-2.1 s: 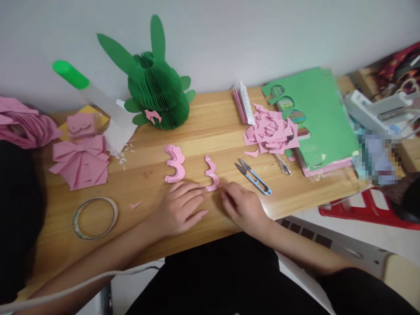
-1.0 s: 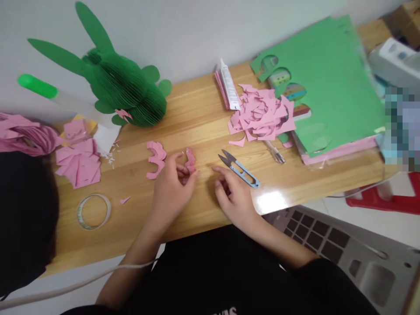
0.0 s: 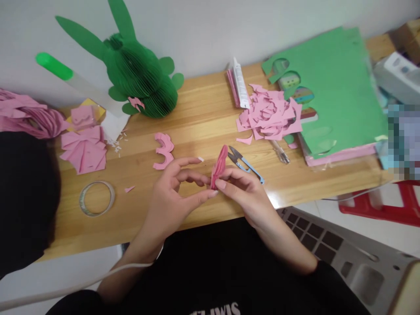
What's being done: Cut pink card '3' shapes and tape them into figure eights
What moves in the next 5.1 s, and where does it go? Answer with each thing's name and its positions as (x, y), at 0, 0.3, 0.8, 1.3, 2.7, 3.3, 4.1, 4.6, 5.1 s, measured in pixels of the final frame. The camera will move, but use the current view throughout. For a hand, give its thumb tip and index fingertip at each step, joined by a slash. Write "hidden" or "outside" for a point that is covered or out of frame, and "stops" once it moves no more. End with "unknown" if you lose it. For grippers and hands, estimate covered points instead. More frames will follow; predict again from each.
folded pink card '3' shape: (219, 167) (220, 169) (222, 169) (211, 180) (209, 180) (213, 200) (210, 170) (210, 167) (210, 158)
pink card figure-eight cutout: hidden hidden hidden hidden hidden hidden (162, 152) (161, 153) (180, 166)
left hand: (216, 190)/(200, 163) (215, 193)/(201, 166) (211, 186)/(200, 167) (212, 177)/(201, 157) (199, 166)/(187, 142) (211, 179)/(202, 144) (166, 172)/(161, 157) (161, 166)/(151, 149) (181, 185)/(169, 166)
right hand: (213, 183)/(216, 183) (216, 182)/(219, 182) (218, 181)/(219, 182) (211, 183)/(208, 184) (210, 182)/(210, 185) (224, 178)/(210, 173) (206, 157)/(205, 155) (212, 159)/(209, 157) (183, 170)/(189, 183)

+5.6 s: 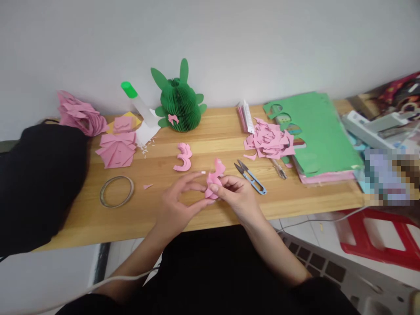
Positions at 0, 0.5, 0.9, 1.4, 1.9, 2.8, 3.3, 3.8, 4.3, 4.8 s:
pink card figure-eight cutout: (213, 185) (195, 201) (199, 197) (199, 196) (198, 194) (198, 189) (198, 189) (198, 187) (199, 189) (199, 205)
left hand: (212, 198)/(202, 175) (186, 201)/(177, 184) (189, 202)/(196, 180) (189, 203)/(199, 181) (188, 202)/(201, 182) (199, 204)/(206, 200) (199, 203)/(205, 201) (199, 202)/(205, 202) (199, 203)/(204, 201) (171, 198)/(174, 192)
right hand: (206, 187)/(213, 193) (198, 200)/(206, 211) (205, 201)/(208, 198) (199, 181)/(200, 180) (197, 182)/(204, 186) (208, 189)/(208, 192) (209, 189)/(209, 192) (210, 188)/(212, 191) (212, 187)/(216, 191) (225, 201)/(232, 209)

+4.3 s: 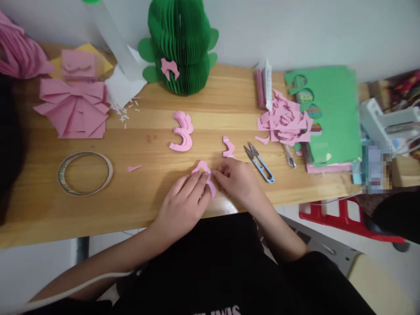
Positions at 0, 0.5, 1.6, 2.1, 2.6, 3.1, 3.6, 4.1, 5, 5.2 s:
pink card figure-eight cutout: (205, 177) (207, 196) stops
thin roll of white tape: (85, 173) (85, 173) (266, 213) (288, 237) (297, 226) (307, 241) (275, 223) (272, 213) (286, 205) (293, 200)
blue thread snips: (260, 163) (260, 163) (260, 163) (260, 163) (260, 163) (260, 163) (260, 163) (260, 163) (281, 161) (311, 173)
left hand: (204, 193)/(207, 189) (170, 188)/(173, 180) (268, 286)/(283, 296) (275, 300)/(307, 302) (266, 266)/(295, 281) unknown
right hand: (215, 172)/(222, 177) (231, 190)/(239, 199) outside/(332, 294) unknown

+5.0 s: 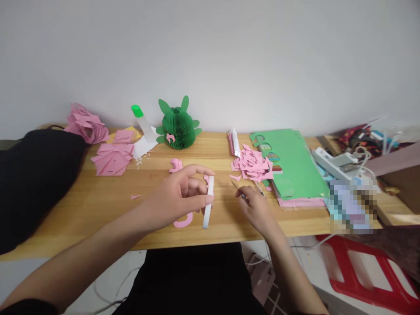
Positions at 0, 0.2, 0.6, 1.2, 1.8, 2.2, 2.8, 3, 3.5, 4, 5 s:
thin roll of white tape: (208, 202) (210, 199) (214, 204) (215, 209) (215, 212) (216, 213) (160, 190) (115, 196) (100, 204) stops
blue thread snips: (248, 192) (246, 194) (237, 192) (237, 194) (237, 196) (238, 196) (244, 192) (237, 201) (208, 216) (212, 215) (211, 213)
left hand: (217, 197)/(214, 179) (220, 197)/(217, 180) (222, 203)/(224, 184) (223, 207)/(229, 185) (224, 213)/(221, 195) (224, 214)/(223, 196) (160, 201)/(162, 180) (121, 202)/(126, 183) (166, 201)/(162, 197) (205, 202)/(201, 202) (204, 201)/(200, 204)
right hand: (243, 199)/(236, 198) (242, 196)/(236, 203) (232, 191)/(244, 209) (231, 192)/(255, 211) (230, 195)/(262, 210) (232, 197)/(255, 215) (239, 189)/(252, 208) (234, 197)/(232, 209) (210, 216)/(200, 220) (215, 222)/(204, 224) (212, 217)/(206, 228)

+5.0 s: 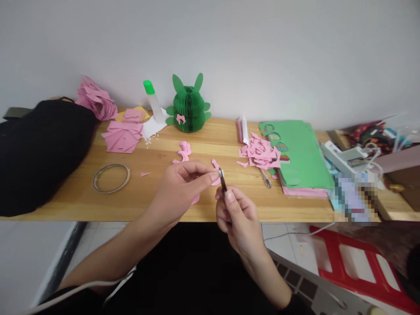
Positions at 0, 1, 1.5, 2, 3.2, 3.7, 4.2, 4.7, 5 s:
blue thread snips: (224, 188) (223, 197) (229, 212) (227, 212) (229, 215) (226, 213) (231, 203) (245, 188) (245, 188)
left hand: (219, 174)/(215, 177) (209, 182)/(204, 176) (213, 200)/(221, 185) (208, 199)/(219, 194) (209, 198)/(224, 194) (207, 195)/(220, 187) (206, 190)/(222, 186) (206, 185)/(205, 169) (202, 192)/(202, 176)
right hand: (226, 190)/(218, 201) (224, 205)/(217, 209) (220, 216)/(227, 225) (221, 219)/(228, 227) (223, 221)/(225, 224) (219, 218)/(225, 224) (230, 205)/(235, 203) (230, 185)/(231, 183) (205, 190)/(206, 190)

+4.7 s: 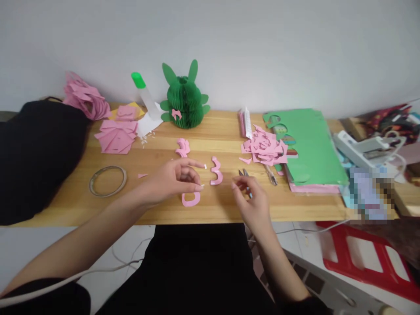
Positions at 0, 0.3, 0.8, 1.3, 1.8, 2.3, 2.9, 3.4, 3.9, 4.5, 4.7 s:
left hand: (205, 190)/(203, 170) (200, 197)/(200, 179) (190, 193)/(190, 177) (194, 229)/(191, 220) (196, 231)/(194, 220) (198, 233)/(198, 213) (200, 234)/(198, 212) (199, 230)/(196, 214) (186, 202)/(182, 190) (187, 193)/(186, 184) (193, 191)/(193, 183)
right hand: (232, 186)/(232, 183) (204, 194)/(204, 194) (203, 196)/(204, 199) (199, 198)/(199, 203) (199, 200)/(199, 204) (199, 201)/(200, 205) (198, 199)/(200, 206) (203, 199)/(208, 204) (204, 197)/(209, 205) (213, 205)/(215, 208) (223, 206)/(220, 208)

